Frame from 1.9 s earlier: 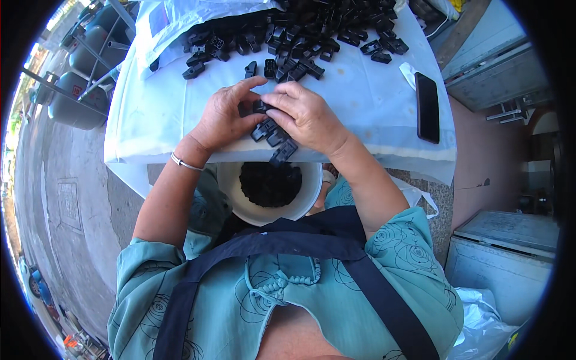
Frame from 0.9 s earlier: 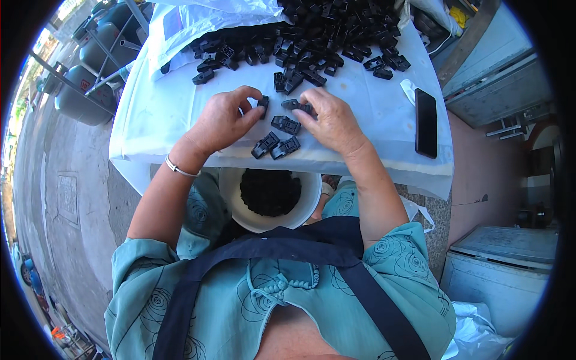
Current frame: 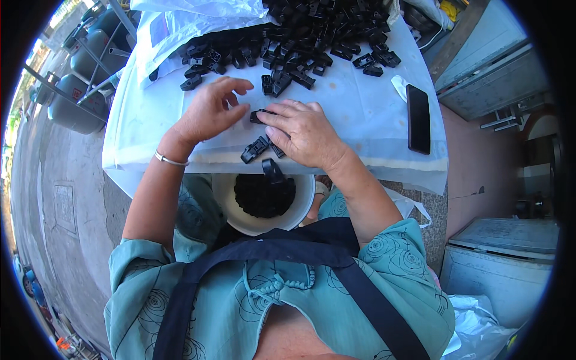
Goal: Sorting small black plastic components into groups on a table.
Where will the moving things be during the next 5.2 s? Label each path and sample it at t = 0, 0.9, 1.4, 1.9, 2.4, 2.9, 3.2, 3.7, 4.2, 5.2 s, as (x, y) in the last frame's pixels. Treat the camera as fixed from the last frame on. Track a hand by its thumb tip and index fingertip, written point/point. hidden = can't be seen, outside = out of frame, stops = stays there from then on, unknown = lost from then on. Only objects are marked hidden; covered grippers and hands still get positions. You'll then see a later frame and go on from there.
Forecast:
black plastic clip: (255, 149) (255, 149) (255, 149) (255, 149) (255, 149) (255, 149) (255, 149) (250, 180) hidden hidden
black plastic clip: (275, 147) (278, 143) (278, 143) (278, 143) (278, 143) (278, 143) (278, 143) (265, 179) hidden hidden
black plastic clip: (259, 117) (274, 121) (274, 121) (274, 121) (277, 147) (279, 149) (279, 149) (293, 177) hidden hidden
black plastic clip: (302, 79) (289, 106) (304, 80) (272, 103) (265, 106) (270, 114) (270, 114) (285, 158) (283, 164) hidden
black plastic clip: hidden hidden hidden (297, 79) (297, 79) (297, 77) (288, 83) (287, 93) (254, 116) (256, 114)
small black plastic insert: hidden (245, 81) (258, 104) (261, 105) hidden hidden hidden hidden hidden hidden
small black plastic insert: hidden hidden hidden hidden hidden (250, 74) (258, 96) (266, 144) (242, 115) hidden
small black plastic insert: hidden hidden hidden hidden hidden hidden (241, 71) (241, 71) (241, 71) (245, 84)
left hand: (248, 111)/(253, 86) (241, 73)/(235, 74) (243, 98)/(256, 79) (259, 116)/(265, 91) (258, 69)/(265, 53) (242, 79)/(246, 65) (253, 103)/(254, 86) (258, 145)/(263, 131) (256, 125)/(255, 89) (246, 92)/(246, 72)
right hand: (270, 130)/(264, 117) (292, 112)/(294, 96) (302, 88)/(308, 70) (281, 107)/(277, 89) (269, 124)/(271, 100) (297, 89)/(303, 73) (293, 91)/(291, 78) (292, 98)/(291, 90) (269, 122)/(257, 110) (263, 126)/(257, 111)

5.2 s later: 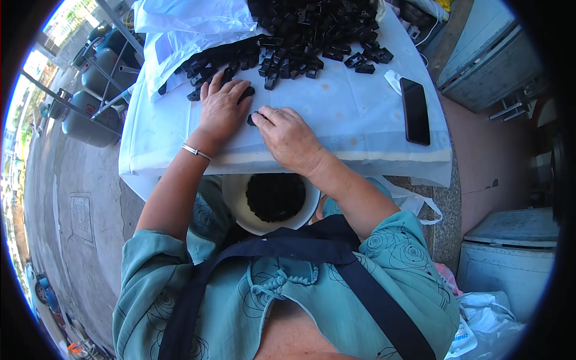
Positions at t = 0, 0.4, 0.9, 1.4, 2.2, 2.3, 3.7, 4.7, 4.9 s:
black plastic clip: (253, 119) (244, 147) stops
black plastic clip: hidden hidden hidden (261, 91) (228, 120) (228, 120) (244, 128) (244, 128) (248, 137)
black plastic clip: hidden hidden hidden hidden hidden hidden (298, 107) (254, 117) (253, 117)
small black plastic insert: (246, 93) (242, 102) (239, 103) (248, 110) (240, 120) (239, 120) hidden hidden hidden
left hand: (248, 100)/(246, 82) (233, 103)/(234, 91) (235, 102)/(233, 94) (249, 116)/(250, 103) (251, 128)/(246, 92) (249, 128)/(246, 93) (237, 117)/(241, 97) (255, 126)/(253, 96) (247, 119)/(244, 93)
right hand: (263, 130)/(256, 116) (266, 106)/(258, 96) (236, 83)/(238, 96) (280, 89)/(272, 73) (258, 122)/(248, 111) (258, 123)/(247, 113) (299, 103)/(295, 93) (264, 123)/(254, 115) (265, 124)/(256, 117)

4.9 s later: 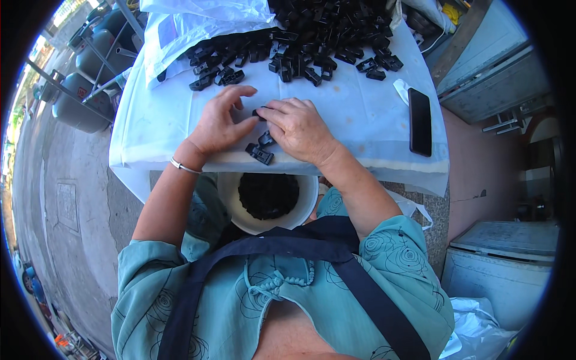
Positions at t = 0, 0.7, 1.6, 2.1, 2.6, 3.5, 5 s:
black plastic clip: (259, 113) (273, 115) stops
black plastic clip: hidden (302, 91) (264, 102) (264, 105) (279, 124) (279, 124) (293, 151)
black plastic clip: hidden hidden hidden hidden (277, 79) (297, 98) (275, 118)
small black plastic insert: hidden (257, 90) (252, 103) hidden hidden hidden hidden
small black plastic insert: hidden hidden hidden hidden (255, 96) (272, 113) hidden
left hand: (251, 114)/(251, 86) (256, 90)/(252, 75) (255, 113)/(259, 87) (228, 83)/(219, 63) (249, 102)/(249, 80) (264, 121)/(265, 107) (267, 127)/(270, 96)
right hand: (271, 122)/(262, 113) (303, 95)/(304, 84) (274, 105)/(265, 93) (268, 118)/(265, 104) (281, 83)/(283, 69) (309, 99)/(306, 86) (290, 124)/(278, 112)

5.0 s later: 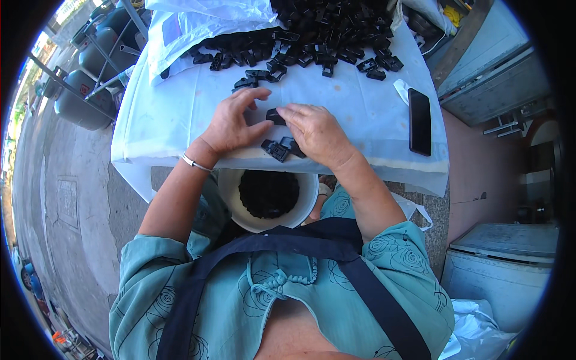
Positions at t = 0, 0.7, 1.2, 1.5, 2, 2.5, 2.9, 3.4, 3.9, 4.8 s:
black smartphone: (419, 121) (419, 121) (419, 121) (419, 121) (419, 121) (419, 121) (419, 121) (419, 121) (419, 121) (414, 111)
black plastic clip: (275, 150) (269, 164) hidden hidden hidden hidden hidden hidden hidden hidden
black plastic clip: (293, 147) (291, 176) hidden hidden hidden hidden hidden hidden hidden hidden
black plastic clip: (276, 116) (282, 124) (282, 124) (282, 124) (282, 124) (282, 124) (275, 131) (278, 135) stops
black plastic clip: hidden hidden (287, 87) (297, 93) (307, 88) (273, 105) (269, 109) (283, 119) stops
small black plastic insert: hidden (262, 96) (268, 108) (270, 107) (269, 108) (257, 108) hidden hidden hidden hidden
left hand: (268, 124)/(271, 95) (260, 104)/(257, 89) (263, 116)/(266, 101) (264, 113)/(266, 99) (264, 115)/(268, 100) (264, 116)/(265, 87) (257, 108)/(256, 82) (250, 47)/(238, 30) (275, 76)/(274, 55) (240, 119)/(242, 103)
right hand: (291, 122)/(279, 110) (305, 101)/(295, 79) (289, 93)/(295, 91) (322, 91)/(326, 92) (317, 88)/(316, 75) (283, 108)/(278, 89) (278, 118)/(274, 103) (297, 54)/(304, 36) (321, 82)/(326, 66) (400, 116)/(423, 109)

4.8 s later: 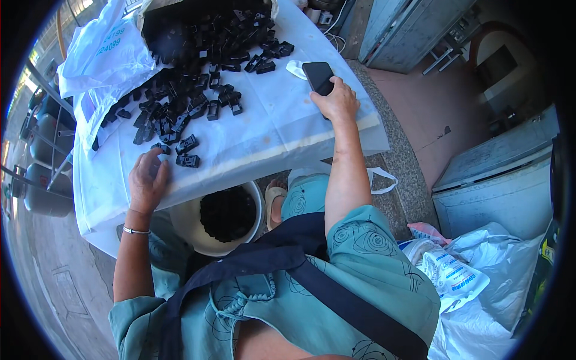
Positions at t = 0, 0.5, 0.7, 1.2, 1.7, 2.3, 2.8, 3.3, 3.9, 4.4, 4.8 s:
black plastic clip: (188, 161) (188, 161) (188, 161) (188, 161) (188, 161) (188, 161) (188, 161) (198, 201) hidden hidden hidden
black plastic clip: hidden hidden hidden (238, 114) (227, 126) (212, 125) (171, 152) (179, 158) stops
black plastic clip: hidden hidden hidden (228, 103) (228, 103) (228, 103) (228, 103) (227, 107) (215, 115) (189, 140) (180, 143)
small black plastic insert: (161, 148) (161, 148) (161, 148) (166, 144) (174, 145) (183, 145) (177, 151) hidden hidden hidden hidden
left hand: (163, 161)/(160, 147) (163, 162)/(161, 148) (162, 163)/(159, 148) (167, 154)/(162, 137) (166, 148)/(163, 146) (183, 154)/(177, 134) (190, 154)/(180, 126) (187, 140)/(183, 127) (190, 149)/(185, 127) (193, 150)/(183, 121) (195, 151)/(185, 122)
right hand: (312, 94)/(335, 77) (217, 114)/(218, 89) (209, 112)/(210, 93) (249, 115)/(251, 98) (226, 122)/(232, 120) (227, 131)/(226, 121) (196, 148)/(183, 143) (225, 107)/(227, 97) (220, 123)/(223, 113) (197, 140)/(189, 127) (194, 142)/(186, 134)

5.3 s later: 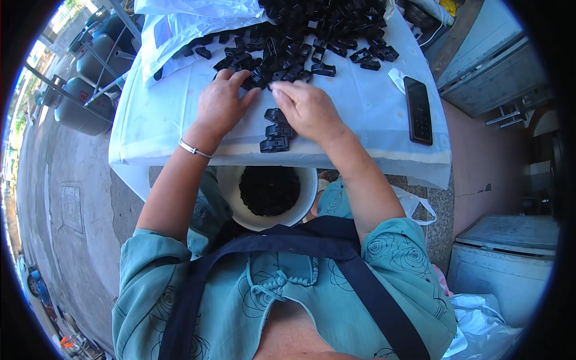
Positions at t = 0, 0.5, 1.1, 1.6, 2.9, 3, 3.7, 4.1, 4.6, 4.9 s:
black plastic clip: (275, 144) (275, 144) (267, 164) hidden hidden hidden hidden hidden hidden hidden
black plastic clip: (279, 130) (279, 130) (274, 151) hidden hidden hidden hidden hidden hidden hidden
black plastic clip: (275, 115) (275, 115) (271, 136) (269, 148) hidden hidden hidden hidden hidden hidden
black plastic clip: hidden (297, 95) (294, 129) (265, 118) (278, 132) stops
black plastic clip: hidden hidden hidden hidden (309, 84) (311, 84) (275, 100) (274, 101) (280, 112) (280, 112)
black plastic clip: hidden hidden hidden hidden hidden hidden hidden hidden (291, 78) (296, 89)
small black plastic insert: hidden (252, 96) (261, 112) (253, 119) hidden hidden hidden hidden hidden hidden
small black plastic insert: hidden (277, 102) (277, 102) (277, 102) (277, 98) (278, 99) (266, 100) hidden hidden hidden
left hand: (251, 90)/(247, 71) (251, 105)/(252, 93) (252, 118)/(256, 105) (265, 131)/(268, 94) (270, 104)/(274, 91) (273, 103)/(279, 91) (273, 110)/(280, 78) (268, 108)/(274, 84) (269, 93)/(271, 79) (271, 97)/(273, 80)
right hand: (271, 99)/(269, 91) (296, 100)/(301, 94) (297, 137)/(290, 121) (279, 128)/(268, 112) (309, 91)/(312, 76) (310, 90)/(314, 75) (285, 105)/(278, 92) (284, 107)/(276, 96) (298, 84)/(294, 68) (304, 93)/(304, 79)

